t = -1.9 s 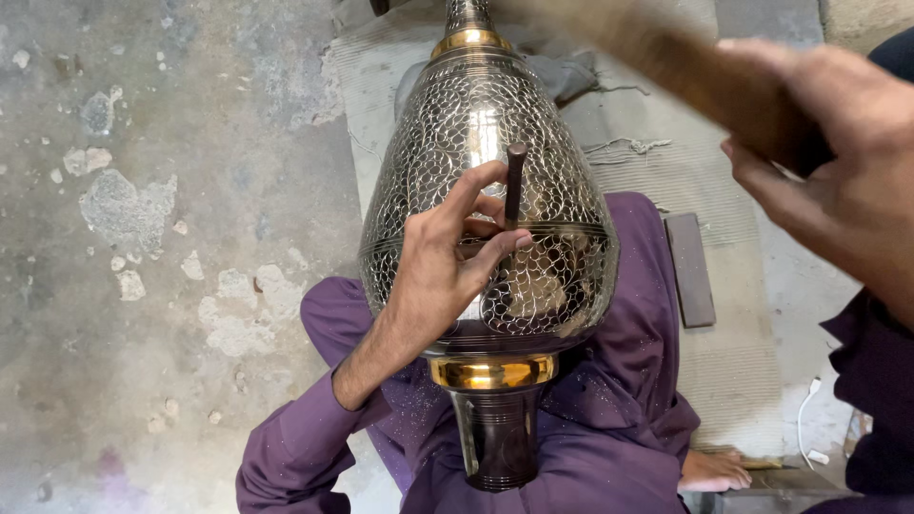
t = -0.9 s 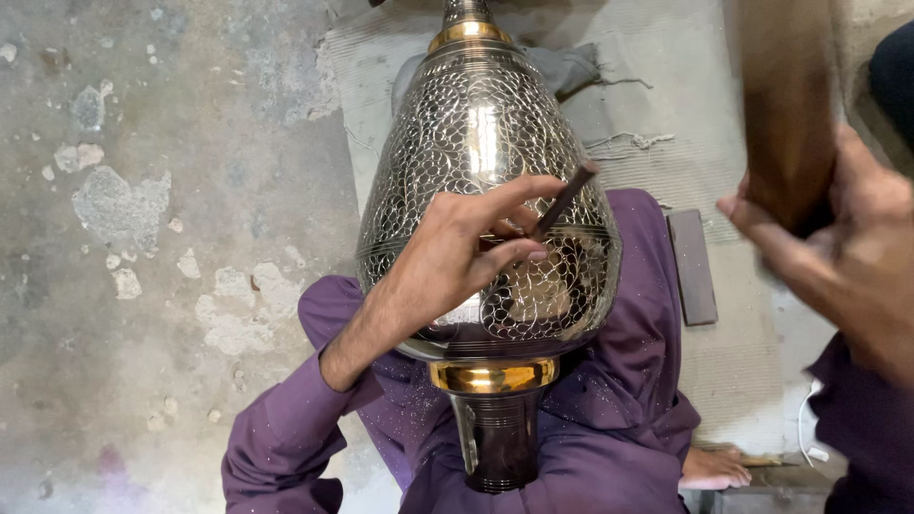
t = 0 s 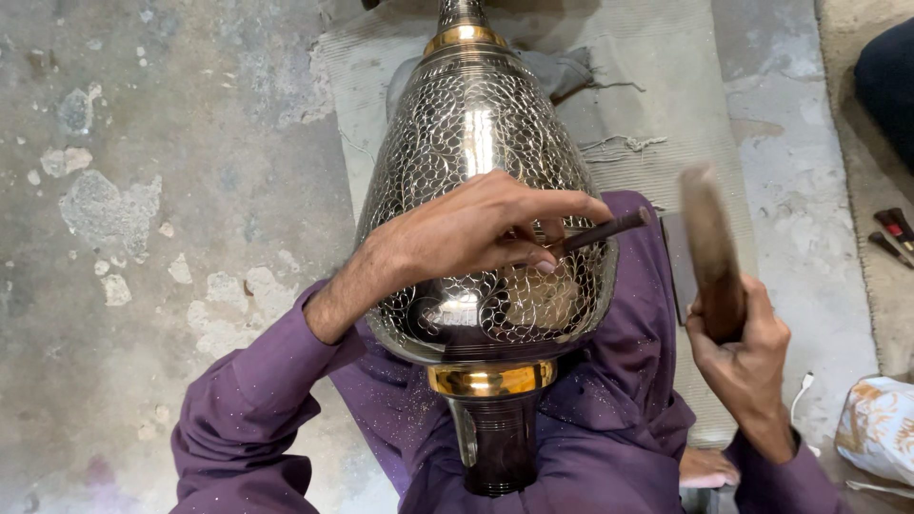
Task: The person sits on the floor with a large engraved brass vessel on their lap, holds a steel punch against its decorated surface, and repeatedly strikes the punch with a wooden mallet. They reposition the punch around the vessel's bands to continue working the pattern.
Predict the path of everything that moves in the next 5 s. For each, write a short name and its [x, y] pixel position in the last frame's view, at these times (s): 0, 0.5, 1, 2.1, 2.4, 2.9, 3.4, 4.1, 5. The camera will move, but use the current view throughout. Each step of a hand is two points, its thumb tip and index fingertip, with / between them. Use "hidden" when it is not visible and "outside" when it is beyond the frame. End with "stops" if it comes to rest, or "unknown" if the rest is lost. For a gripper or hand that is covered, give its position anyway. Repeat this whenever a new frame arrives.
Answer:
steel punch: [603, 231] [608, 268] [613, 267] [561, 204] [554, 211] [511, 179] [506, 185] [557, 196] [605, 256]
wooden mallet stick: [711, 253] [807, 282] [804, 287] [628, 143] [692, 128] [670, 103] [578, 109] [630, 139] [754, 276]
left hand: [555, 264]/[606, 210] [549, 279]/[606, 254] [551, 264]/[602, 245] [535, 248]/[553, 198] [529, 256]/[544, 203] [518, 227]/[509, 168] [514, 222]/[503, 172] [534, 235]/[551, 180] [550, 266]/[604, 243]
right hand: [690, 306]/[720, 269] [699, 326]/[749, 293] [686, 323]/[726, 295] [716, 230]/[701, 162] [715, 209]/[726, 145] [696, 207]/[723, 124] [704, 151]/[649, 75] [728, 207]/[712, 131] [691, 283]/[702, 272]

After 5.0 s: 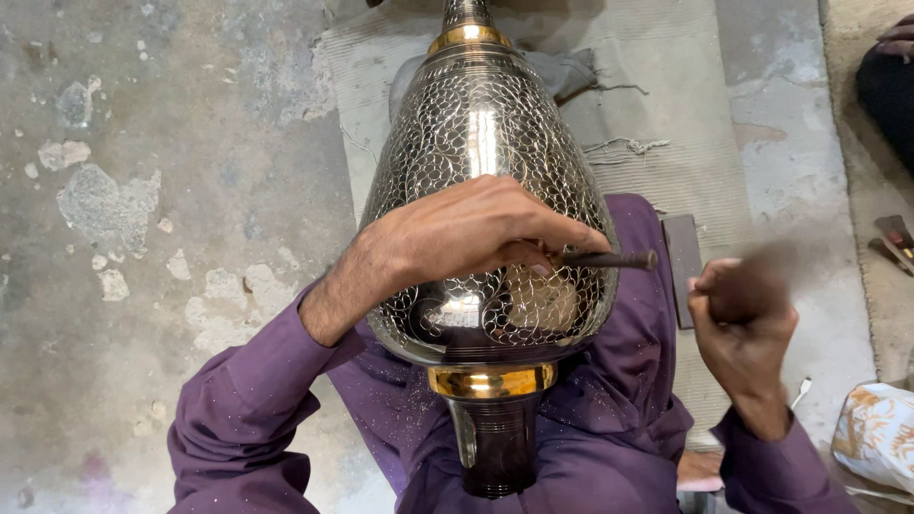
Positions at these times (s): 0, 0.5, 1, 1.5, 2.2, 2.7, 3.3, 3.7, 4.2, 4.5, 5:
steel punch: [607, 260] [604, 247] [563, 193] [528, 195] [518, 171] [533, 175] [572, 191] [581, 189] [603, 242] [602, 279] [602, 220]
wooden mallet stick: [754, 281] [692, 240] [651, 146] [600, 137] [619, 130] [635, 116] [750, 97] [687, 183] [817, 248] [811, 329] [771, 218]
left hand: [551, 269]/[605, 247] [554, 260]/[608, 230] [537, 238]/[553, 186] [526, 245]/[521, 192] [519, 221]/[516, 162] [524, 224]/[529, 169] [538, 233]/[563, 184] [539, 237]/[570, 178] [542, 259]/[597, 231] [535, 248]/[598, 252] [551, 249]/[604, 207]
right hand: [691, 288]/[703, 276] [716, 266]/[733, 247] [731, 197]/[725, 135] [713, 174]/[676, 100] [686, 203]/[677, 125] [735, 170]/[693, 86] [699, 210]/[715, 150] [729, 239]/[737, 185] [719, 270]/[777, 237] [703, 278]/[746, 272] [715, 261]/[760, 248]

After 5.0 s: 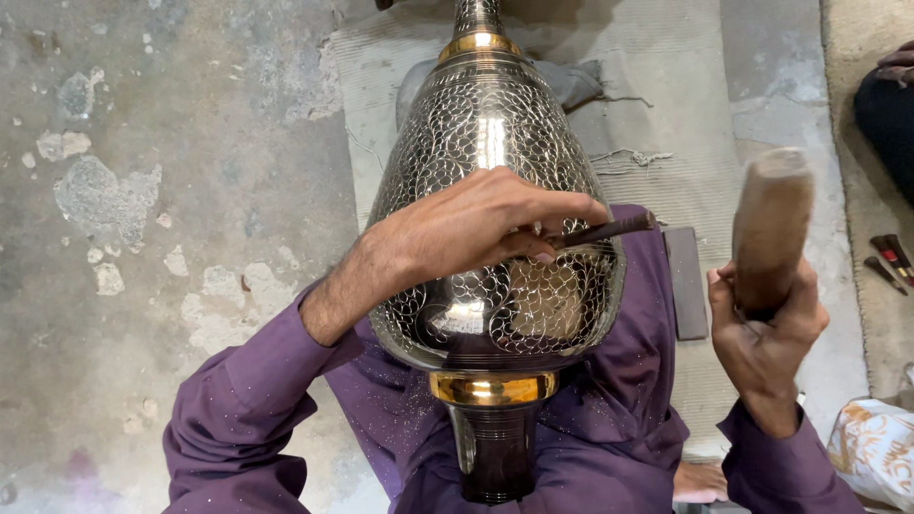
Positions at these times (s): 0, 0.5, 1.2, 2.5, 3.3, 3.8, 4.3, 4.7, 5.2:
steel punch: [607, 230] [609, 243] [562, 179] [514, 188] [497, 173] [525, 166] [547, 171] [504, 173] [498, 166]
wooden mallet stick: [771, 233] [709, 244] [739, 124] [618, 122] [599, 38] [673, 84] [689, 109] [654, 103] [653, 77]
left hand: [555, 257]/[609, 218] [544, 262]/[595, 230] [535, 223]/[553, 170] [523, 225]/[515, 185] [517, 213]/[494, 162] [525, 218]/[521, 153] [530, 222]/[544, 161] [518, 213]/[505, 162] [517, 210]/[498, 163]
right hand: [715, 273]/[760, 263] [708, 276]/[731, 230] [728, 208]/[732, 131] [760, 144]/[689, 83] [715, 96]/[655, 16] [785, 137]/[730, 56] [777, 156]/[729, 77] [779, 136]/[698, 64] [776, 106]/[693, 31]

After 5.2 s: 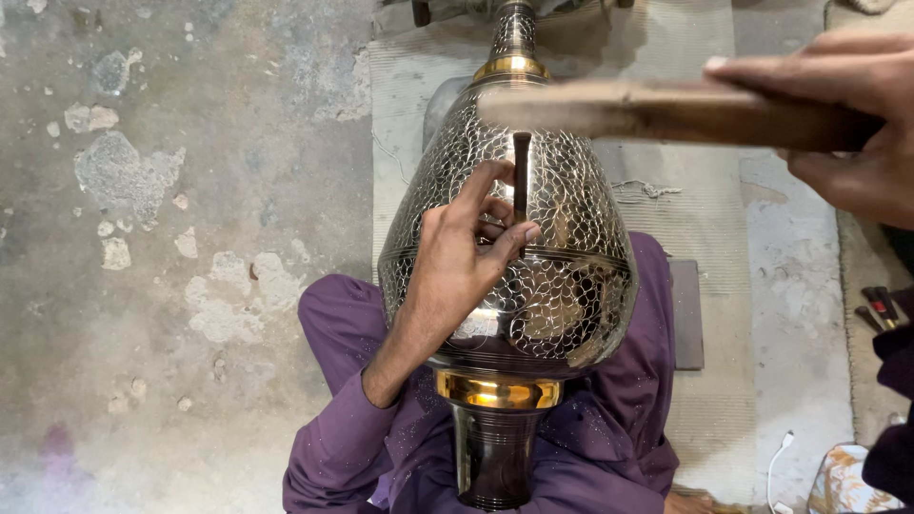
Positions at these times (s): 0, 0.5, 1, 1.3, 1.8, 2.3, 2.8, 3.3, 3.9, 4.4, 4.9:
steel punch: [520, 181] [539, 181] [515, 184] [512, 187] [512, 188] [472, 183] [436, 187] [494, 203] stops
wooden mallet stick: [674, 114] [749, 54] [677, 105] [684, 73] [700, 33] [711, 91] [729, 312] [759, 151] [610, 132] [570, 111] [538, 73]
left hand: [534, 224]/[521, 178] [536, 229]/[541, 169] [529, 223]/[515, 175] [526, 223]/[513, 176] [529, 225]/[515, 177] [495, 204]/[475, 169] [458, 229]/[430, 167] [506, 245]/[490, 189] stops
right hand: [786, 152]/[715, 76] [769, 126]/[766, 31] [796, 147]/[727, 69] [767, 120]/[740, 42] [786, 114]/[731, 28] [816, 149]/[795, 53] [636, 319]/[654, 312] [724, 272]/[748, 224] [739, 161]/[665, 84] [717, 143]/[666, 71] [675, 126]/[614, 27]

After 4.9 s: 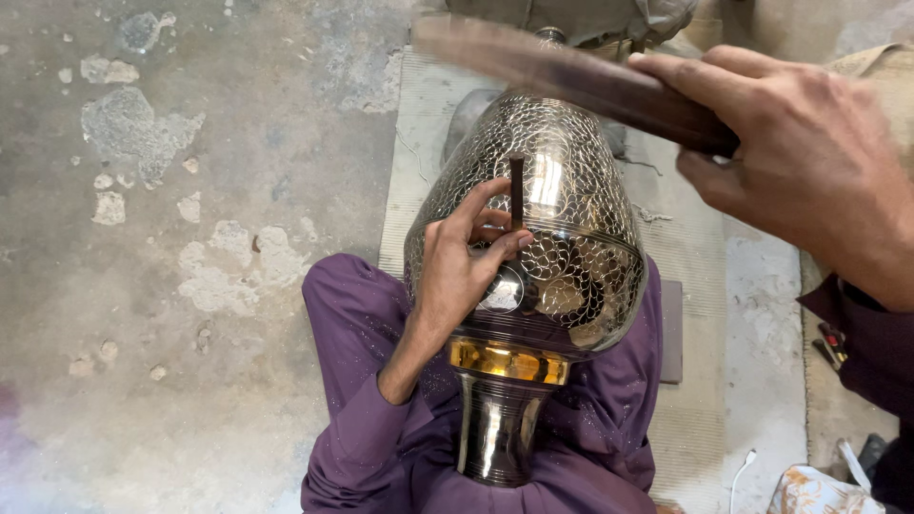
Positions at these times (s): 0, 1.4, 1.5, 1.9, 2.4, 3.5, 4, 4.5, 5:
steel punch: [517, 198] [523, 206] [524, 203] [524, 212] [523, 214] [525, 217] [533, 223] [574, 246] [637, 336]
wooden mallet stick: [578, 80] [602, 83] [599, 148] [596, 86] [611, 108] [644, 168] [656, 167] [763, 262] [698, 308]
left hand: [523, 233]/[515, 186] [530, 247]/[519, 195] [531, 249]/[519, 199] [530, 249]/[523, 203] [531, 252]/[520, 206] [532, 254]/[525, 209] [528, 253]/[530, 215] [557, 290]/[574, 233] [590, 333]/[643, 319]
right hand: [691, 141]/[652, 48] [707, 150]/[669, 60] [718, 180]/[647, 115] [709, 157]/[671, 72] [717, 169]/[677, 101] [762, 211]/[689, 129] [772, 245]/[743, 151] [682, 334]/[710, 332] [633, 383]/[653, 365]

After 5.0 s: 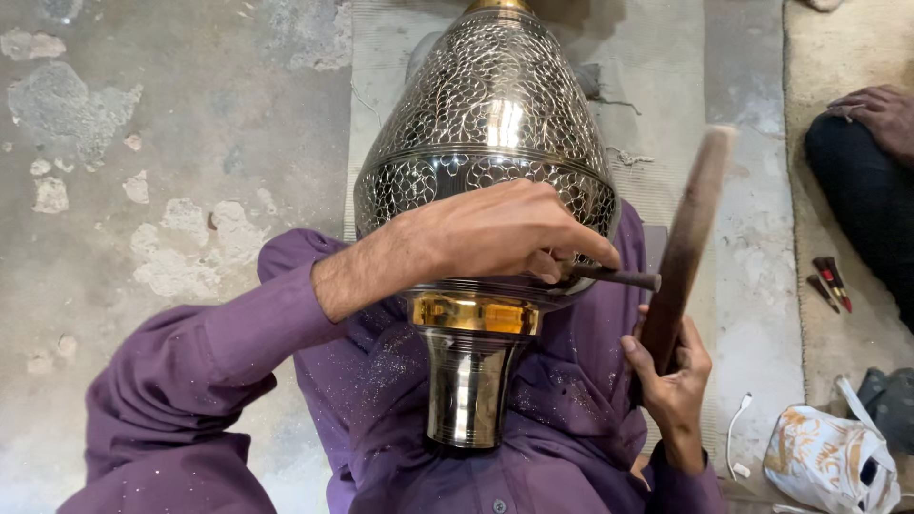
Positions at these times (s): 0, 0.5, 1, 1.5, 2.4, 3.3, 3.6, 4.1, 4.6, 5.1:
steel punch: [617, 277] [616, 287] [616, 297] [610, 307] [614, 304] [616, 277] [612, 296] [623, 282] [617, 275] [596, 224]
wooden mallet stick: [685, 250] [621, 278] [688, 319] [704, 337] [699, 322] [710, 305] [797, 398] [656, 291] [801, 360] [808, 220]
left hand: [567, 279]/[622, 258] [552, 282]/[615, 266] [572, 273]/[629, 270] [572, 283]/[634, 284] [564, 277]/[627, 276] [565, 251]/[623, 251] [568, 264]/[624, 271] [571, 266]/[629, 253] [578, 260]/[626, 251] [547, 255]/[582, 210]
right hand: [622, 335]/[642, 315] [598, 339]/[625, 334] [631, 341]/[652, 338] [627, 345]/[639, 348] [637, 348]/[655, 347] [658, 347]/[687, 343] [653, 354]/[688, 354] [626, 348]/[660, 335] [679, 346]/[704, 333] [735, 284]/[765, 218]

